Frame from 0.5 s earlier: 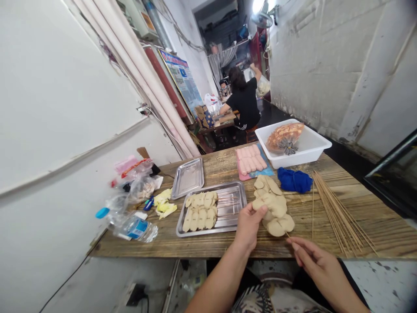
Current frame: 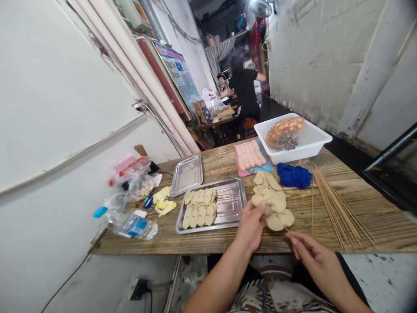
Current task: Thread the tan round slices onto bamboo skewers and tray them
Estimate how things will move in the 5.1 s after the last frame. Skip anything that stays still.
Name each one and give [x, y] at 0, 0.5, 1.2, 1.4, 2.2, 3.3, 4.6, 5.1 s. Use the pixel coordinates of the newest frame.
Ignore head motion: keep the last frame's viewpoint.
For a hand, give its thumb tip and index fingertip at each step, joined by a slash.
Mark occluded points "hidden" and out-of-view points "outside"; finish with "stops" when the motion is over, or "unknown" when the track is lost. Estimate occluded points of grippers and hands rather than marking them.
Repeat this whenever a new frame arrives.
bamboo skewer loaded with tan slices: [278, 215] [278, 213] [281, 213] [278, 215] [280, 215] [277, 217] hidden [315, 205]
left hand: [266, 203]/[267, 197] [276, 210]/[280, 214] [273, 209]/[282, 209] [265, 201]/[269, 198] [269, 203]/[270, 201] [262, 201]/[265, 197] [258, 187]/[259, 182] [278, 184]/[275, 178]

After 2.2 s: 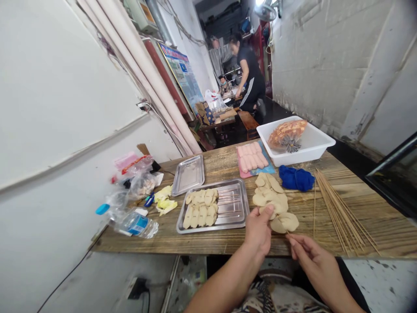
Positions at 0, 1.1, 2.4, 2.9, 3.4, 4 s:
bamboo skewer loaded with tan slices: [281, 217] [279, 219] hidden [317, 209] [315, 210] [290, 217]
left hand: [272, 205]/[272, 203] [264, 203]/[267, 199] [260, 188]/[261, 183] [280, 186]/[277, 180] [277, 180]/[279, 179] [256, 179]/[255, 179]

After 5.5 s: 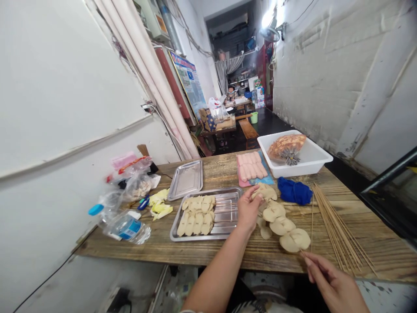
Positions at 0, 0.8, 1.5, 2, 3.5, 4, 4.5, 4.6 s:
tan round slice: [264, 192] [265, 193] [266, 194] [267, 193] [271, 197] [270, 197] [271, 200] [273, 199]
left hand: [264, 194]/[260, 186] [258, 193]/[256, 193] [262, 193]/[260, 193] [265, 194]/[263, 194] [269, 193]/[268, 194] [271, 197]/[264, 193] [275, 200]/[271, 198] [276, 200]/[272, 197]
right hand: [306, 263]/[300, 256] [306, 267]/[299, 254] [307, 265]/[300, 252] [307, 262]/[300, 251] [305, 259]/[299, 248] [308, 264]/[300, 251] [311, 264]/[304, 251] [310, 261]/[303, 249]

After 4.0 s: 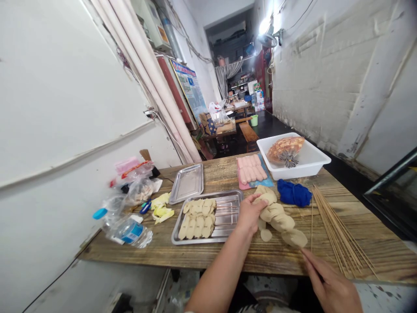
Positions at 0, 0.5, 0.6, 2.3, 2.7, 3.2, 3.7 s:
bamboo skewer loaded with tan slices: [284, 225] [286, 225] [287, 226] hidden [192, 221] stops
tan round slice: [268, 199] [269, 201] [271, 201] hidden [176, 222] stops
left hand: [270, 199]/[262, 195] [273, 202]/[270, 200] [274, 202]/[270, 199] [149, 230]/[152, 226] [158, 231]/[160, 222] [192, 236]/[190, 219] [214, 233]/[220, 221]

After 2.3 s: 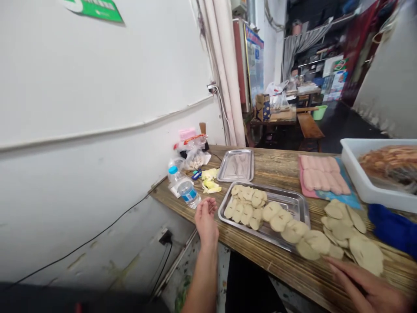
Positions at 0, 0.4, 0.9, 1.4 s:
tan round slice: hidden [230, 203] [231, 204] [238, 208]
left hand: [208, 201]/[209, 198] [215, 205]/[217, 197] [243, 224]/[243, 206] [277, 237]/[285, 226]

